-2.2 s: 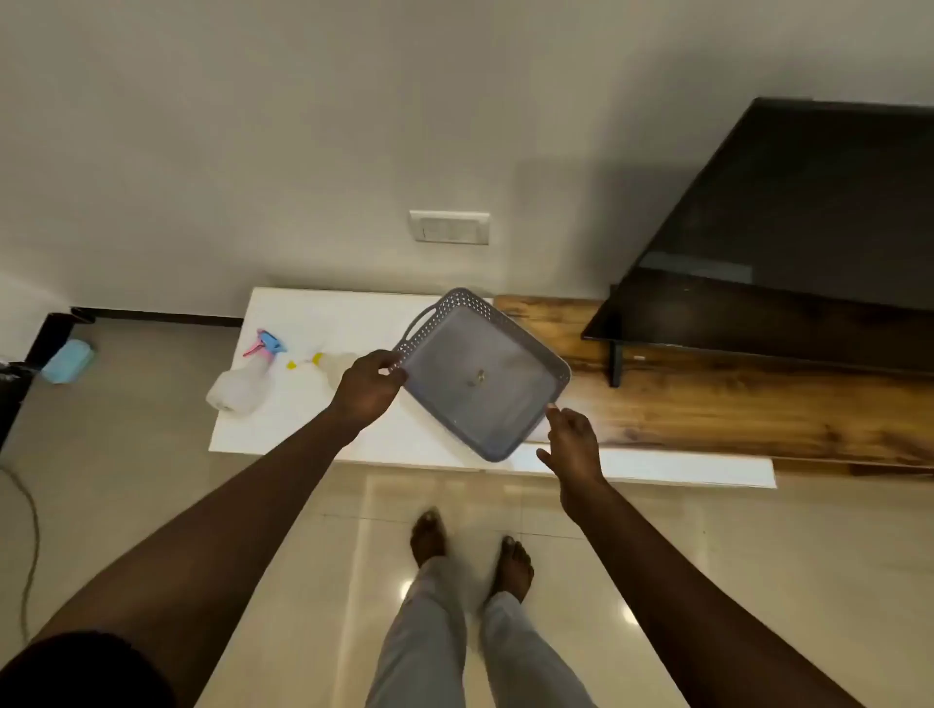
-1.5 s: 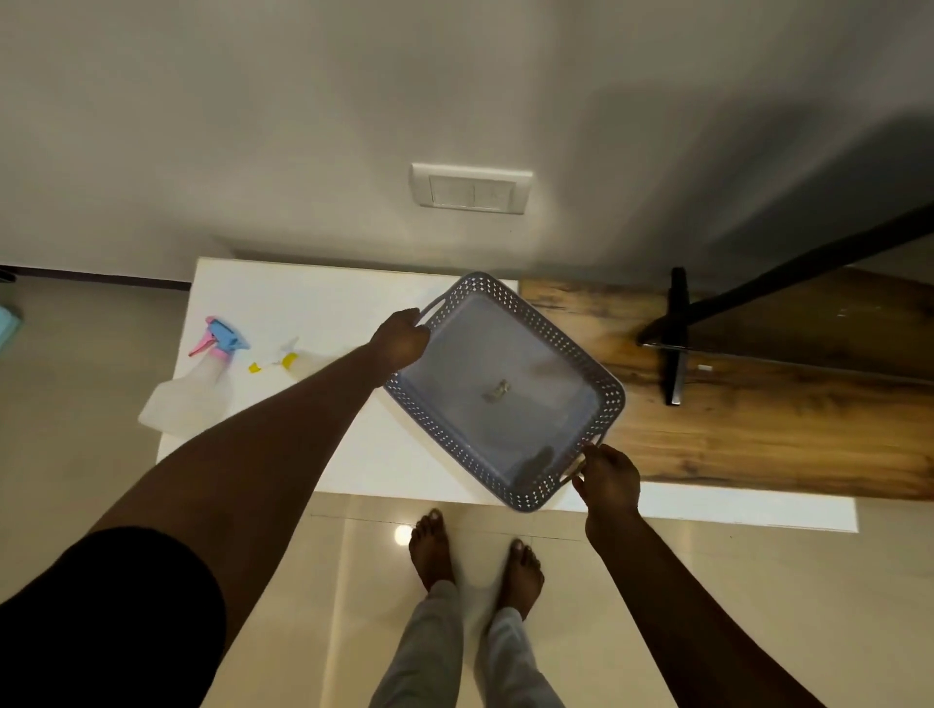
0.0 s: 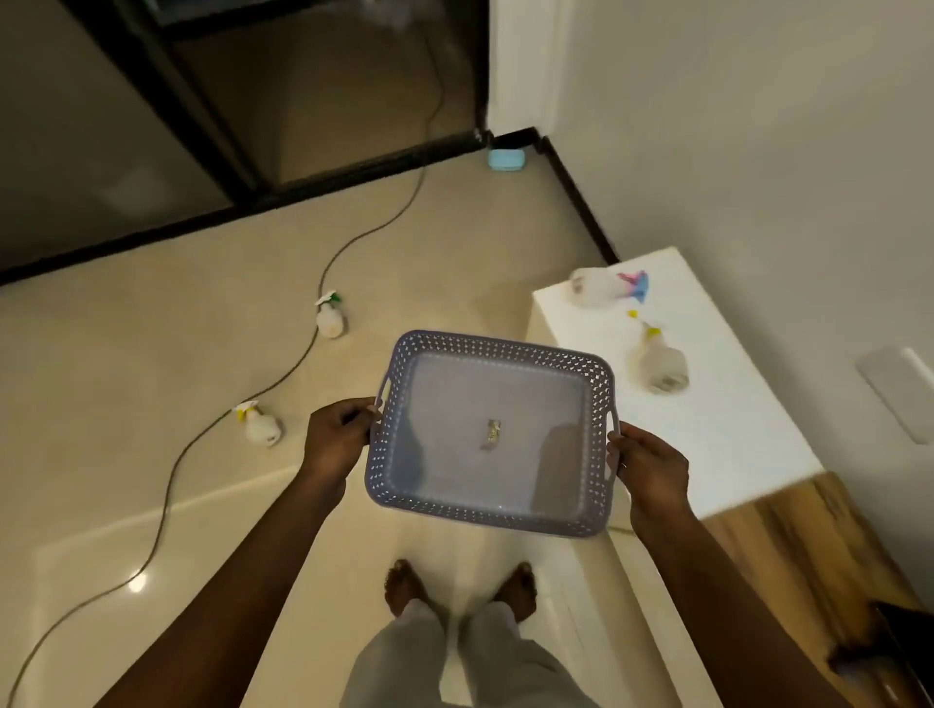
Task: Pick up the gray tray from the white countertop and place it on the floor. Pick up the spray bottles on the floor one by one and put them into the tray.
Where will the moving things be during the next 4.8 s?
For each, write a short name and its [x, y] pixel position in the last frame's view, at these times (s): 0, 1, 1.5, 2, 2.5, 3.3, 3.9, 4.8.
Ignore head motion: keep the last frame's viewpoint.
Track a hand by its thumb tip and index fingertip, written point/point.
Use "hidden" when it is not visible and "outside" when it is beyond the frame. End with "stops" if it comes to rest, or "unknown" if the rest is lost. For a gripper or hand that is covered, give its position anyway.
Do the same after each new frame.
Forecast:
gray plastic tray: [492, 434] [386, 484] [406, 469] stops
spray bottle with white head and yellow collar: hidden outside outside outside outside outside outside [278, 654]
left hand: [371, 417]/[380, 412] [300, 516]/[304, 507] [342, 494]/[345, 487] [352, 495]/[355, 488] [345, 496]/[339, 493] outside outside [259, 686]/[255, 670]
right hand: [611, 448]/[609, 430] [446, 458]/[445, 447] [450, 450]/[450, 441] [454, 454]/[452, 445] [424, 465]/[429, 451] [287, 701]/[279, 686] outside [259, 668]/[259, 646]

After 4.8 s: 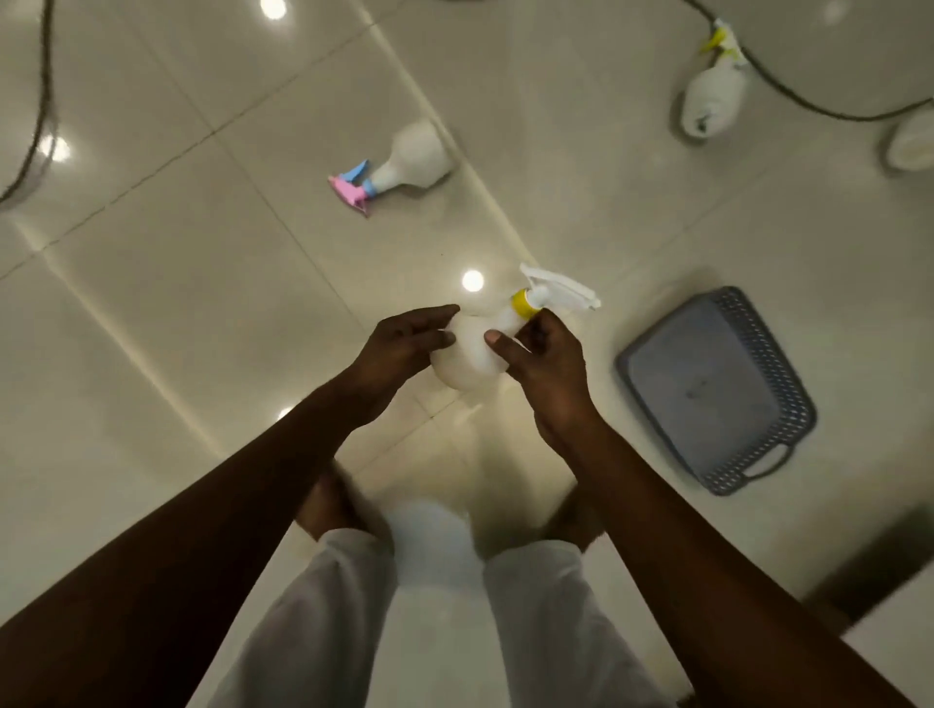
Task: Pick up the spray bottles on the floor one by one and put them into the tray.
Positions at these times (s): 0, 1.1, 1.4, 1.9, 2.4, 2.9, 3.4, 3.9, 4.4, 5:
spray bottle with white head and yellow collar: [489, 339] [679, 365] [675, 368] [673, 380] stops
spray bottle with pink head and blue trigger: [404, 162] [404, 162] [404, 162] [404, 162] [404, 162] [405, 159] [415, 168] [576, 150] [780, 302] [729, 340]
left hand: [450, 339]/[458, 313] [678, 384]/[662, 368] [682, 381]/[662, 368] [670, 370]/[648, 359] [492, 230]/[485, 230] [397, 157]/[398, 176] [422, 158]/[421, 169] [595, 164]/[568, 127] [793, 311]/[792, 272] [717, 342]/[717, 323]
right hand: [491, 336]/[507, 308] [687, 381]/[701, 366] [681, 386]/[699, 370] [697, 433]/[698, 427] [577, 225]/[584, 206] [408, 134]/[409, 104] [425, 165]/[433, 129] [583, 184]/[617, 142] [779, 331]/[820, 297] [733, 367]/[765, 329]

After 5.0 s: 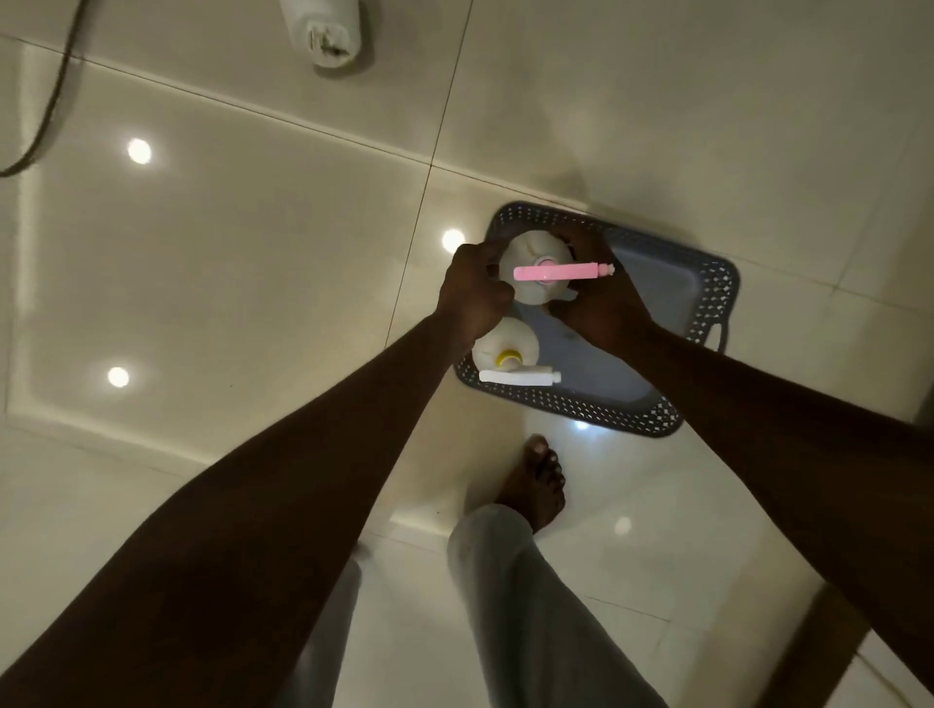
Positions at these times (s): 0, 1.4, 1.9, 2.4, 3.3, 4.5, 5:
spray bottle with yellow trigger and blue nozzle: [323, 25] [323, 25] [320, 3] outside [695, 221] [611, 285] [613, 280]
left hand: [500, 302]/[501, 267] outside outside outside [650, 182]/[687, 152] [604, 243]/[609, 242] outside
right hand: [546, 310]/[558, 233] outside outside outside [699, 253]/[760, 203] [614, 322]/[658, 282] [890, 19]/outside

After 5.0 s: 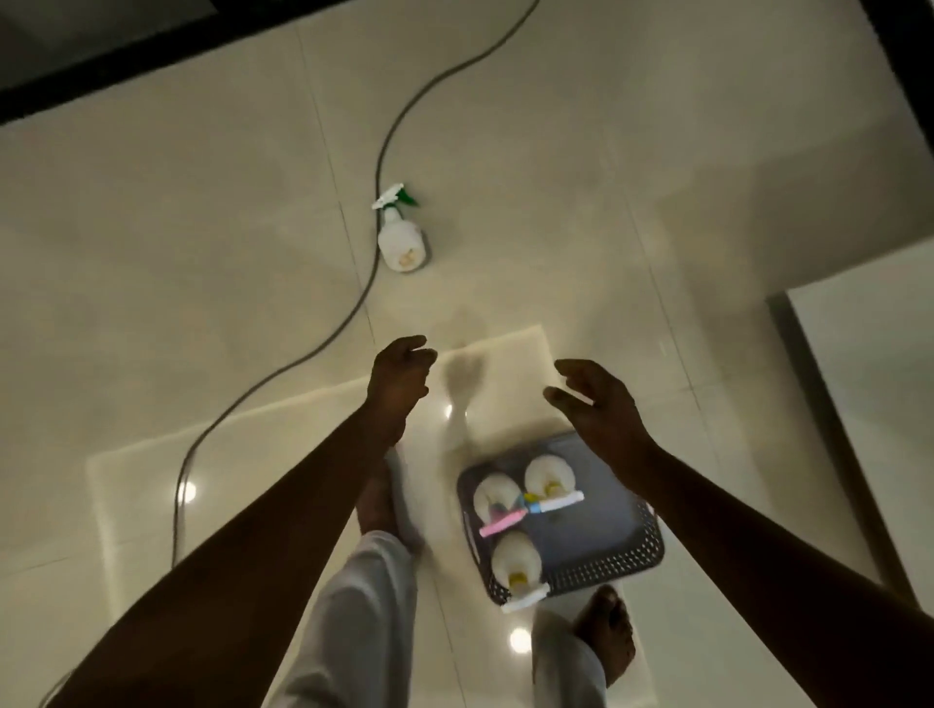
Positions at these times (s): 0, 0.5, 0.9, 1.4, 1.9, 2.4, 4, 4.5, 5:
spray bottle with green trigger: [400, 236] [400, 236] [398, 237] [403, 228] [464, 293] [581, 488] [570, 537] stops
left hand: [434, 359]/[429, 345] [358, 243]/[344, 241] [386, 229]/[380, 233] [393, 235]/[385, 223] [458, 336]/[441, 298] [587, 547]/[547, 483] unknown
right hand: [544, 395]/[553, 370] [399, 248]/[425, 237] [392, 228]/[417, 224] [403, 245]/[426, 226] [471, 345]/[493, 290] [619, 527]/[613, 484] [608, 557]/[595, 525] [818, 676]/[806, 628] unknown

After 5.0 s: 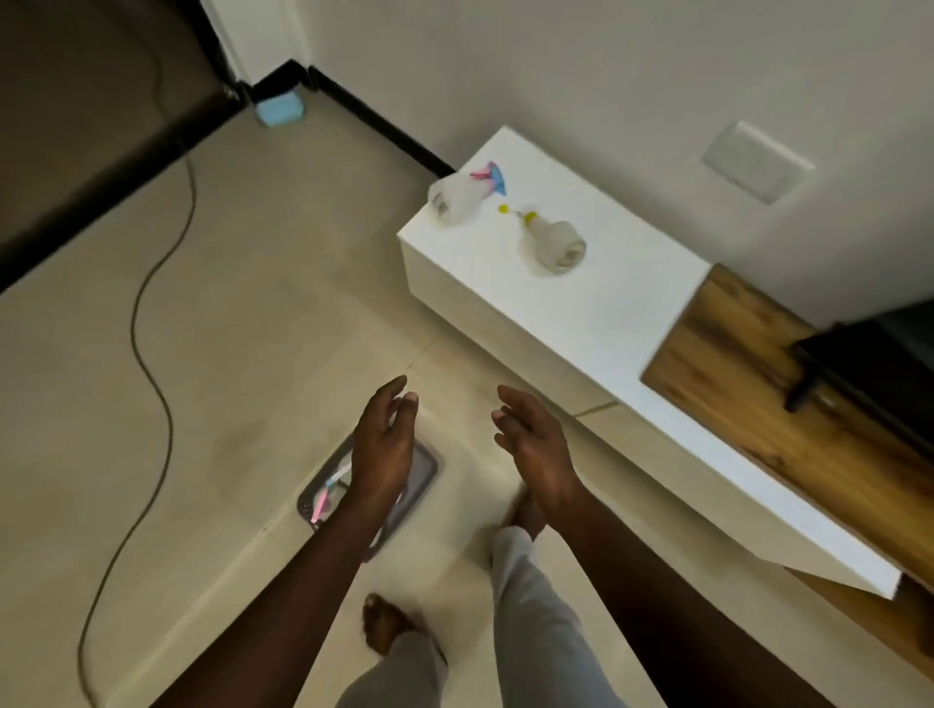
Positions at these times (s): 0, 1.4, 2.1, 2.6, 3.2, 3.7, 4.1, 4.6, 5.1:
spray bottle with yellow nozzle and collar: [552, 241] [554, 238] [518, 270] [422, 377] [387, 426] [382, 436] stops
left hand: [409, 397]/[407, 377] [560, 233]/[543, 242] [526, 283]/[500, 268] [436, 408]/[396, 383] [363, 436]/[364, 423] [367, 440]/[366, 433] [368, 439]/[367, 431] [384, 500]/[376, 499] [368, 329]/[368, 323]
right hand: [497, 415]/[498, 391] [573, 227]/[578, 220] [539, 286]/[544, 256] [445, 376]/[441, 360] [400, 431]/[394, 411] [389, 447]/[392, 424] [382, 444]/[390, 424] [401, 446]/[401, 422] [416, 348]/[421, 320]

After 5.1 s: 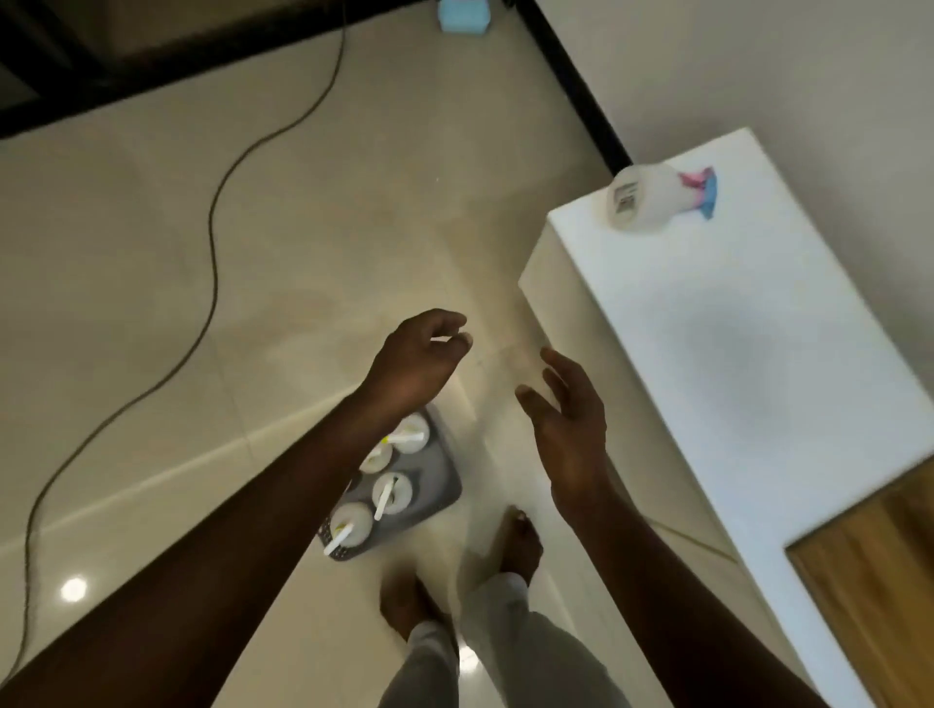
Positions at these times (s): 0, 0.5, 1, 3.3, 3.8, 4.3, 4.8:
spray bottle with blue head and pink trigger: [657, 196] [657, 196] [668, 198] [428, 476] [427, 471] [427, 474] hidden
left hand: [468, 331]/[470, 320] [645, 201]/[629, 184] [676, 164]/[658, 162] [435, 494]/[433, 493] [440, 486]/[436, 484] [441, 521]/[441, 518] [517, 437]/[524, 428]
right hand: [520, 387]/[543, 349] [701, 266]/[711, 257] [692, 198]/[672, 208] [443, 490]/[428, 453] [440, 482]/[426, 449] [480, 490]/[467, 456] [607, 506]/[609, 489]

